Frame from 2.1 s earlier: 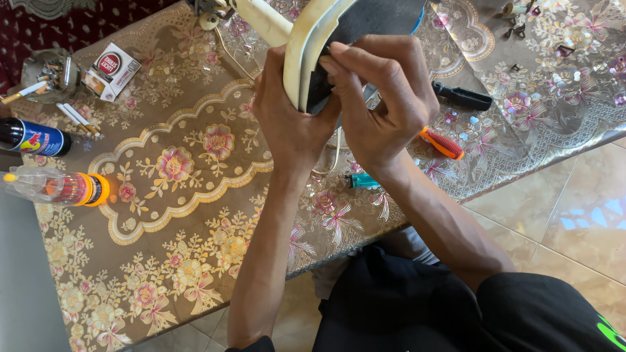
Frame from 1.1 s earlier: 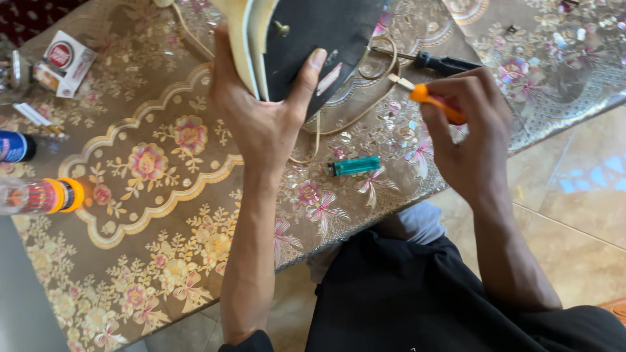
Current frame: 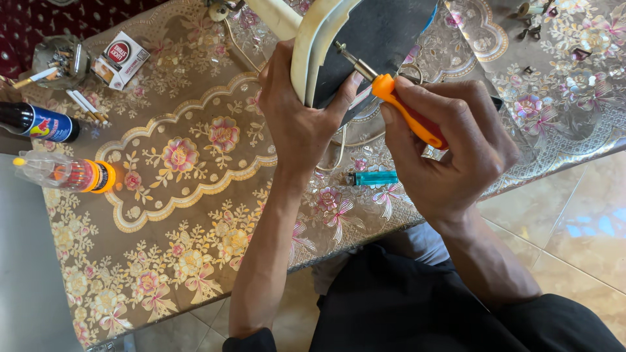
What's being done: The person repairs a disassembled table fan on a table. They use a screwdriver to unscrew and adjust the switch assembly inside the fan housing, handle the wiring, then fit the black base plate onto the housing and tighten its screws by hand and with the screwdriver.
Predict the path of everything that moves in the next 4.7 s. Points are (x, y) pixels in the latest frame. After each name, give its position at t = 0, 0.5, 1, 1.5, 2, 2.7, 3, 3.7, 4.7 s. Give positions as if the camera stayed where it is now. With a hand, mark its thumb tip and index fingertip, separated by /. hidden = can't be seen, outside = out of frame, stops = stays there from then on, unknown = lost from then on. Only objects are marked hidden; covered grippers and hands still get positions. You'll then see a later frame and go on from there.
right hand: (387, 99)/(406, 90) (388, 99)/(408, 86) (385, 87)/(410, 82) (395, 118)/(433, 97) (390, 127)/(444, 104) (410, 138)/(452, 110) (405, 123)/(446, 105) (400, 124)/(454, 97) (414, 131)/(471, 103)

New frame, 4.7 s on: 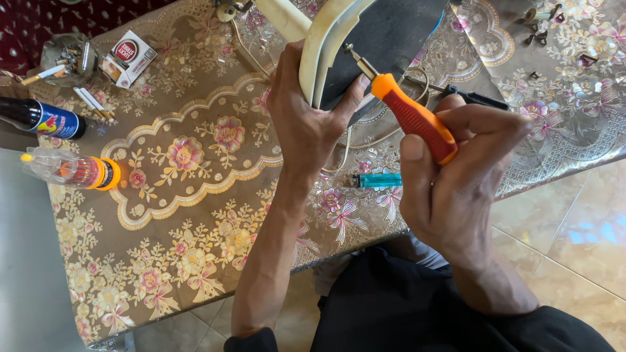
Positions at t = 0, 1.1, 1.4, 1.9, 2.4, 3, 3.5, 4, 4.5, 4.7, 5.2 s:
right hand: (421, 135)/(478, 108) (428, 124)/(487, 99) (432, 114)/(468, 101) (417, 127)/(473, 108) (419, 128)/(480, 104) (418, 127)/(479, 93) (409, 121)/(458, 107) (417, 125)/(472, 108) (409, 130)/(476, 107) (415, 131)/(460, 119) (412, 134)/(477, 106)

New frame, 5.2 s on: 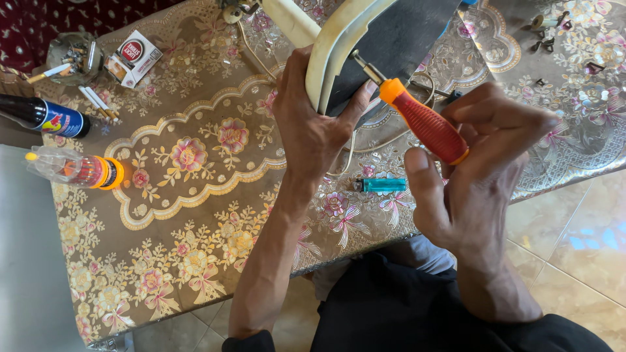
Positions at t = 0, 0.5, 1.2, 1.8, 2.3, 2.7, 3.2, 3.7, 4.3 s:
orange and red screwdriver: (408, 107) (410, 101) (406, 101) (404, 101) (401, 103) (401, 102) (400, 105) (400, 101) (438, 147)
small metal screw: (354, 54) (354, 53) (354, 54) (354, 54) (355, 54) (354, 53) (354, 55) (351, 52) (354, 34)
left hand: (372, 84)/(330, 52) (373, 83)/(332, 53) (371, 85)/(331, 54) (372, 85)/(332, 55) (370, 85)/(332, 58) (371, 84)/(332, 58) (369, 86)/(329, 57) (370, 83)/(329, 61) (353, 72)/(325, 55)
right hand: (419, 141)/(484, 116) (432, 126)/(474, 110) (418, 125)/(464, 110) (417, 129)/(459, 123) (402, 131)/(465, 118) (404, 123)/(453, 128) (393, 127)/(422, 114) (408, 107)/(414, 116) (451, 149)/(454, 141)

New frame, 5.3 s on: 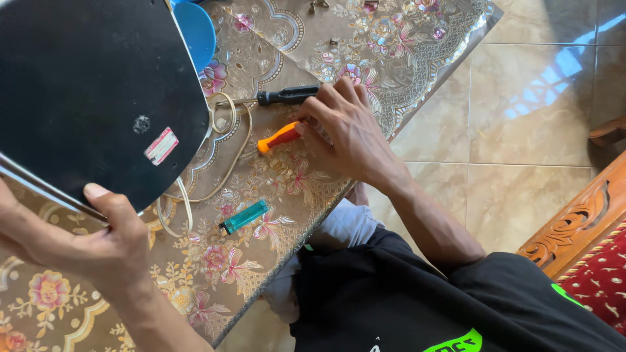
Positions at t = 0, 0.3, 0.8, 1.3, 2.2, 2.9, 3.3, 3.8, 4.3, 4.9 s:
cream fan housing with black base plate: (98, 98) (94, 111) (97, 133) (114, 142) (102, 151) (92, 157) (87, 162) (80, 169) (80, 163) (79, 160)
small metal screw: (1, 156) outside (26, 213) (37, 225) hidden hidden hidden hidden hidden hidden
small screw with dark head: hidden hidden hidden hidden (288, 38) hidden hidden (228, 165) (174, 103) (140, 75)
left hand: (99, 205)/(15, 191) (114, 228)/outside (127, 243)/outside (39, 101)/(25, 100) (18, 133)/outside (62, 139)/outside unknown
right hand: (297, 130)/(301, 116) (299, 123)/(305, 111) (174, 126)/(166, 21) (252, 50)/(230, 21) (294, 43)/(302, 30) (255, 112)/(256, 109) (253, 138)/(241, 132) (230, 167)/(227, 143) (174, 113)/(172, 99) (151, 83)/(151, 67)

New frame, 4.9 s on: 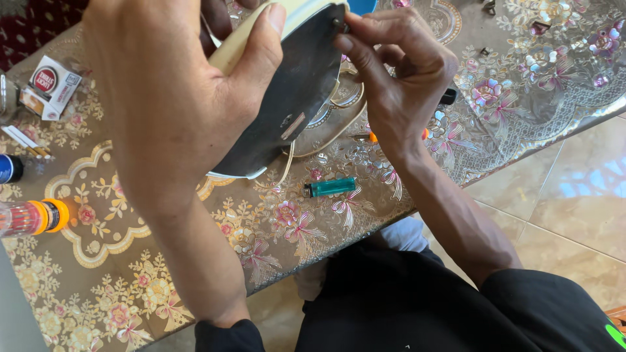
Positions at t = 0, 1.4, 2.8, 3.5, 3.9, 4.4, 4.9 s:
cream fan housing with black base plate: (286, 86) (284, 93) (283, 62) (279, 56) (277, 56) (275, 57) (271, 63)
small screw with dark head: (339, 25) (336, 26) hidden (332, 20) (332, 21) (330, 14) hidden
left hand: (249, 36)/(231, 24) (252, 32)/(229, 30) (246, 30)/(230, 12) (247, 31)/(227, 10) (243, 34)/(223, 10) (261, 57)/(225, 4) (263, 58)/(221, 7)
right hand: (342, 37)/(354, 22) (358, 28)/(347, 54) (335, 25)/(344, 11) (340, 29)/(349, 18) (339, 29)/(347, 20) (332, 15)/(345, 27) (339, 5)/(351, 46)

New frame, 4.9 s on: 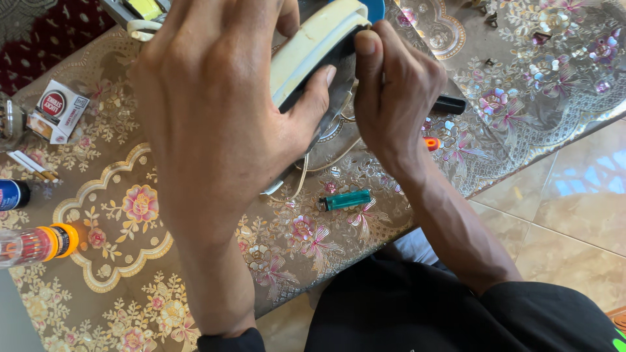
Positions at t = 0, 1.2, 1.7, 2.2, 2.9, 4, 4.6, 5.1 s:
cream fan housing with black base plate: (313, 90) (312, 93) (311, 96) (308, 102) (294, 112) (216, 119) (308, 116) (304, 109)
left hand: (301, 84)/(272, 41) (300, 86)/(273, 41) (307, 79)/(278, 43) (306, 77)/(274, 45) (274, 91)/(224, 58) (155, 94)/(110, 71) (318, 90)/(268, 66) (320, 85)/(264, 62)
right hand: (368, 29)/(376, 66) (358, 39)/(374, 42) (355, 32)/(375, 64) (402, 40)/(383, 45) (352, 136)/(361, 123) (343, 101)/(348, 96) (359, 77)/(373, 59) (351, 66)/(365, 63)

